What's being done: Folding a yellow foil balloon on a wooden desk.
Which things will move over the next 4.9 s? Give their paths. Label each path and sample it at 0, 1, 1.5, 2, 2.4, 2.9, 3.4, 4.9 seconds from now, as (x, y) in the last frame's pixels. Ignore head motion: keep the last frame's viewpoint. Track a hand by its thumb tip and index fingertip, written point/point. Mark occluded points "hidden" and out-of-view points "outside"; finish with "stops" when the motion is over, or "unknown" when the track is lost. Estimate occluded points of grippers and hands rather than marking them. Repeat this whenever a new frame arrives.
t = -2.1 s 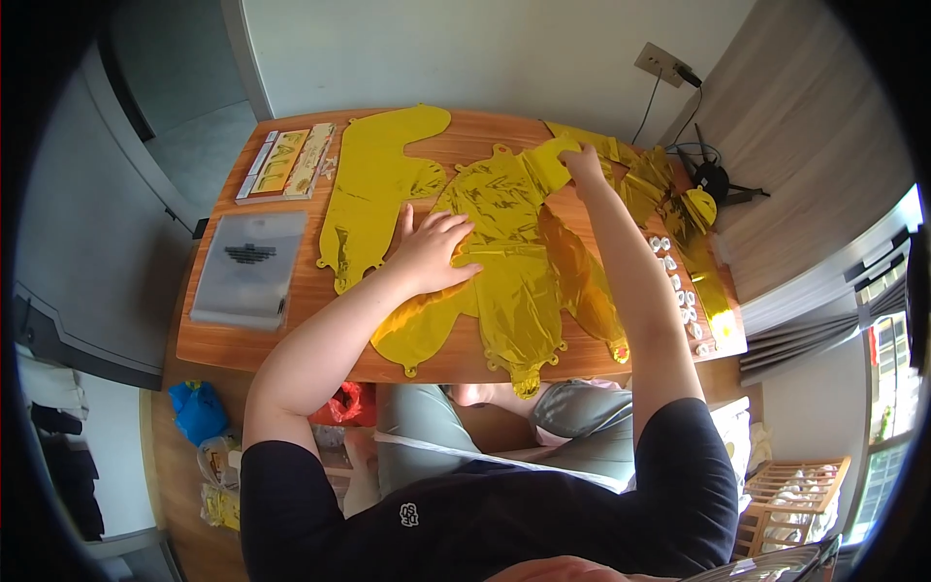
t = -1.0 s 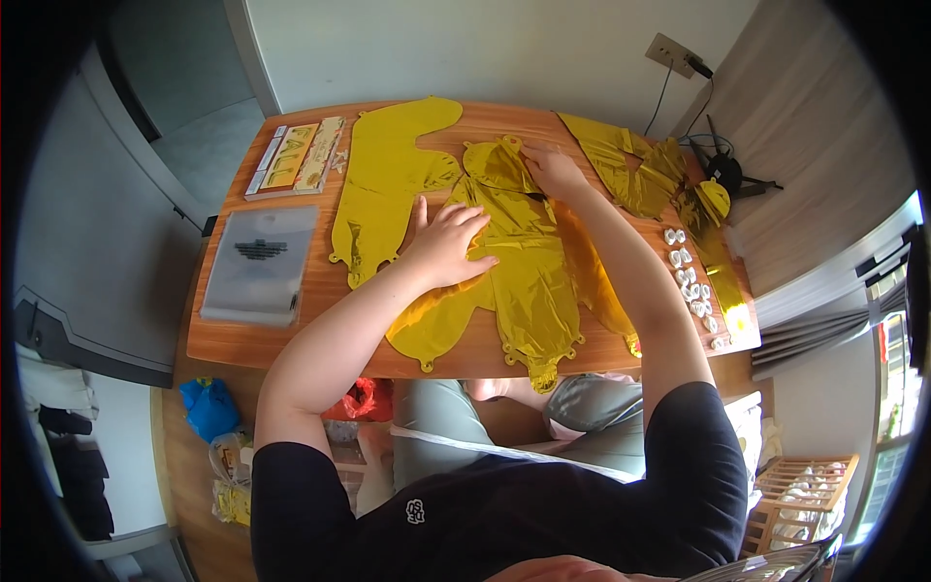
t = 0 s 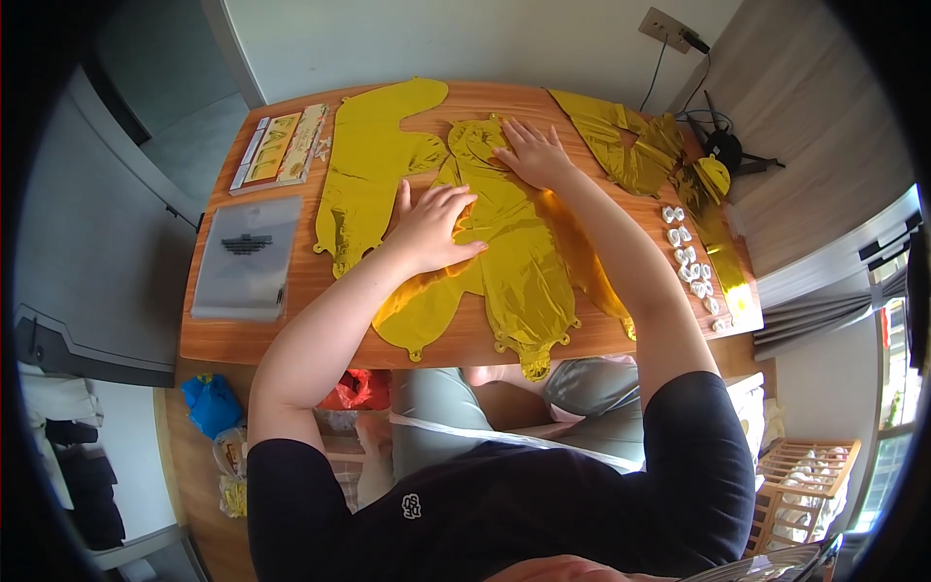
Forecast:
yellow foil balloon: (514, 230) (517, 230) (517, 238) (510, 242) (499, 241) (501, 242) (501, 244) (478, 242)
right hand: (493, 152)/(508, 121) (610, 282)/(631, 254) (623, 246)/(624, 240) (549, 263)/(540, 229) (545, 202)/(546, 182) (529, 206)/(531, 172) (510, 222)/(521, 169) (488, 219)/(507, 162)

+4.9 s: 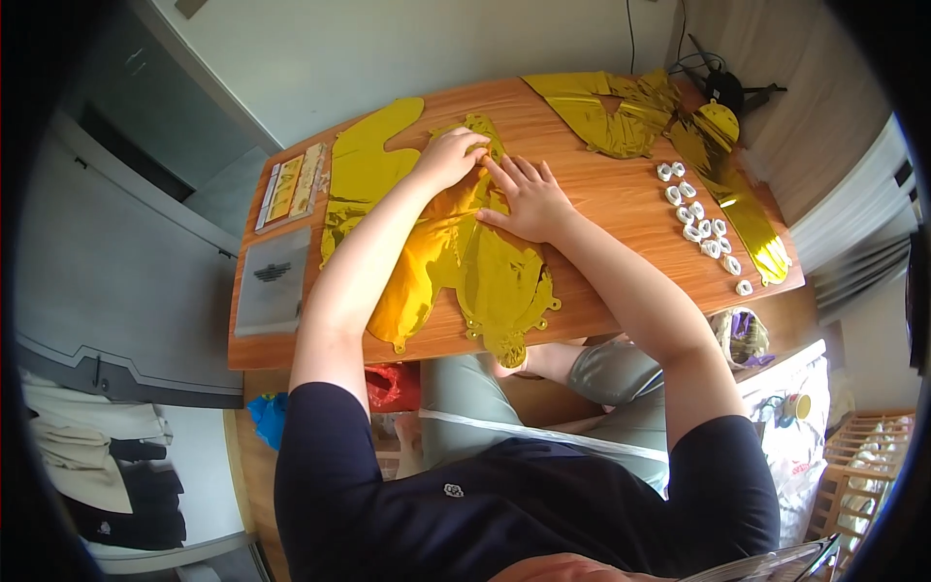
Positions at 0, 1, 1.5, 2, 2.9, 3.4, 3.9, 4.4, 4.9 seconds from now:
yellow foil balloon: (477, 237) (481, 236) (467, 242) (473, 229) (494, 261) (508, 273) (493, 262) (478, 234) (483, 232)
left hand: (481, 150)/(483, 136) (494, 144)/(506, 141) (475, 131)/(493, 119) (533, 304)/(544, 289) (538, 302)/(558, 245) (539, 305)/(567, 256) (519, 276)/(553, 230) (515, 159)/(526, 141) (501, 144)/(510, 110)

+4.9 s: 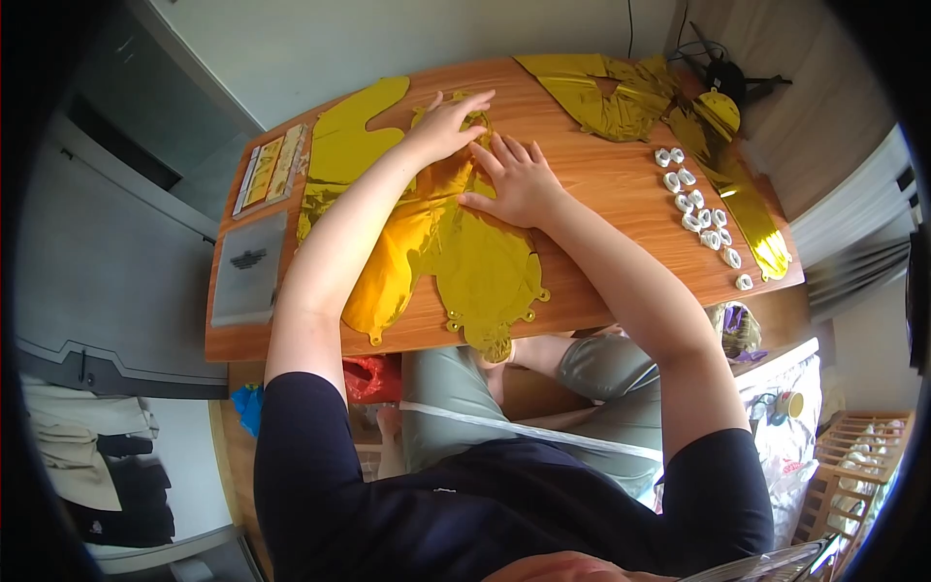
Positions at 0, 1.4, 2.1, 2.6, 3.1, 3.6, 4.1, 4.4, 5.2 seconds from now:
left hand: (483, 125)/(493, 89) (444, 284)/(465, 262) (475, 272)/(484, 263) (471, 280)/(480, 239) (460, 268)/(470, 228) (468, 264)/(473, 212) (465, 266)/(462, 195) (474, 269)/(470, 168) (470, 285)/(487, 189)

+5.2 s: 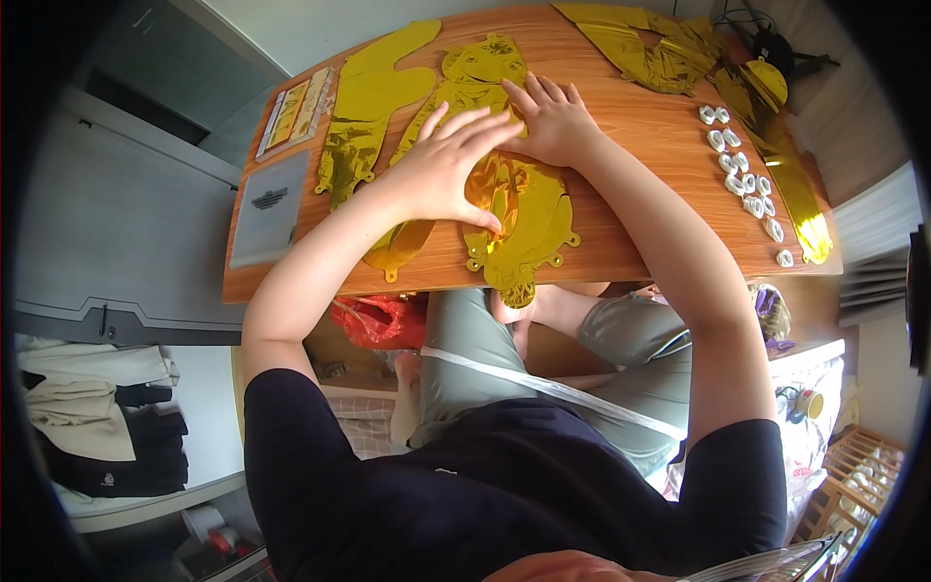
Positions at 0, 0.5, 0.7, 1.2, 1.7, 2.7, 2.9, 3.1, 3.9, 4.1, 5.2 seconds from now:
yellow foil balloon: (487, 160) (480, 156) (473, 154) (465, 158) (481, 162) (515, 162) (517, 164) (518, 165) (512, 163) stops
left hand: (496, 226)/(519, 126) (490, 261)/(498, 186) (483, 278)/(494, 184) (376, 225)/(359, 210) (421, 150)/(382, 94) (475, 160)/(469, 115) (474, 162)/(468, 114) (476, 160)/(471, 114) (494, 173)/(489, 120) (492, 172)/(490, 119) (485, 170)/(479, 111)

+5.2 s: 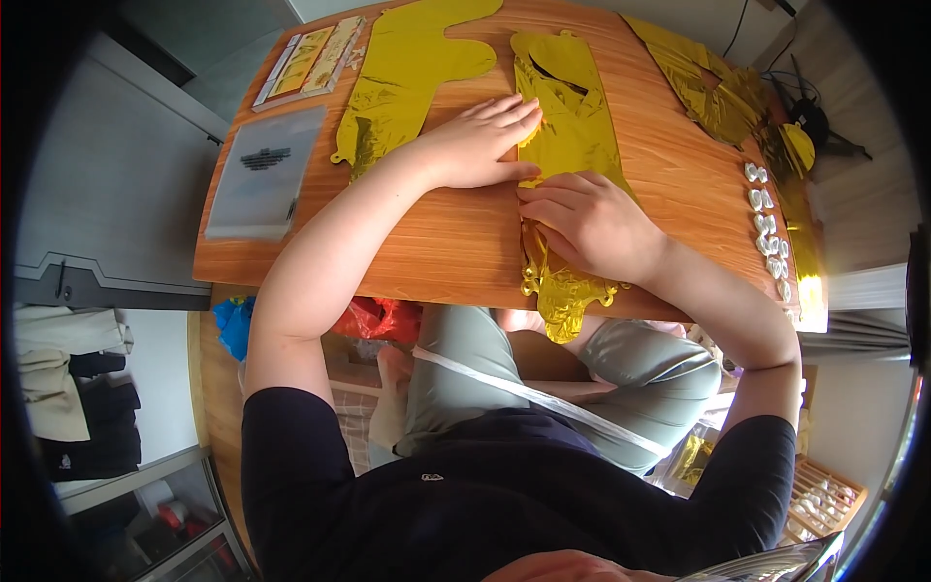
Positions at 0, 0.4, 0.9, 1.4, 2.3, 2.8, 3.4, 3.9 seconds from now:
yellow foil balloon: (567, 172) (568, 172) (566, 174) (568, 173) (558, 168) (552, 159) (554, 165) (557, 166)
left hand: (536, 175)/(537, 107) (530, 178)/(534, 108) (523, 192)/(534, 111) (519, 199)/(535, 110) (525, 65)/(512, 56) (514, 40)/(504, 25) (513, 92)/(512, 73) (516, 85)/(499, 51)
right hand: (552, 232)/(525, 209) (553, 240)/(522, 218) (544, 261)/(522, 242) (543, 260)/(523, 240) (534, 260)/(510, 237) (526, 260)/(496, 230) stops

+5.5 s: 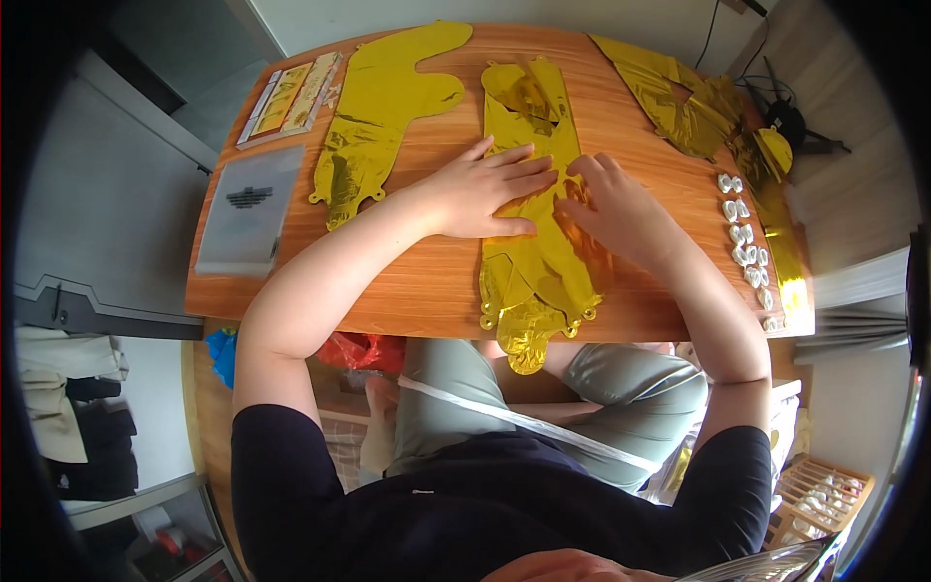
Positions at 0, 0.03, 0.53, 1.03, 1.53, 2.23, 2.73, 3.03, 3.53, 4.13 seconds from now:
right hand: (572, 204)/(575, 172) (571, 211)/(575, 171) (592, 251)/(609, 179) (619, 259)/(599, 199) (603, 254)/(577, 236) (557, 273)/(555, 250) (568, 260)/(570, 235) (569, 269)/(584, 217) (554, 306)/(564, 207) (610, 264)/(587, 247)

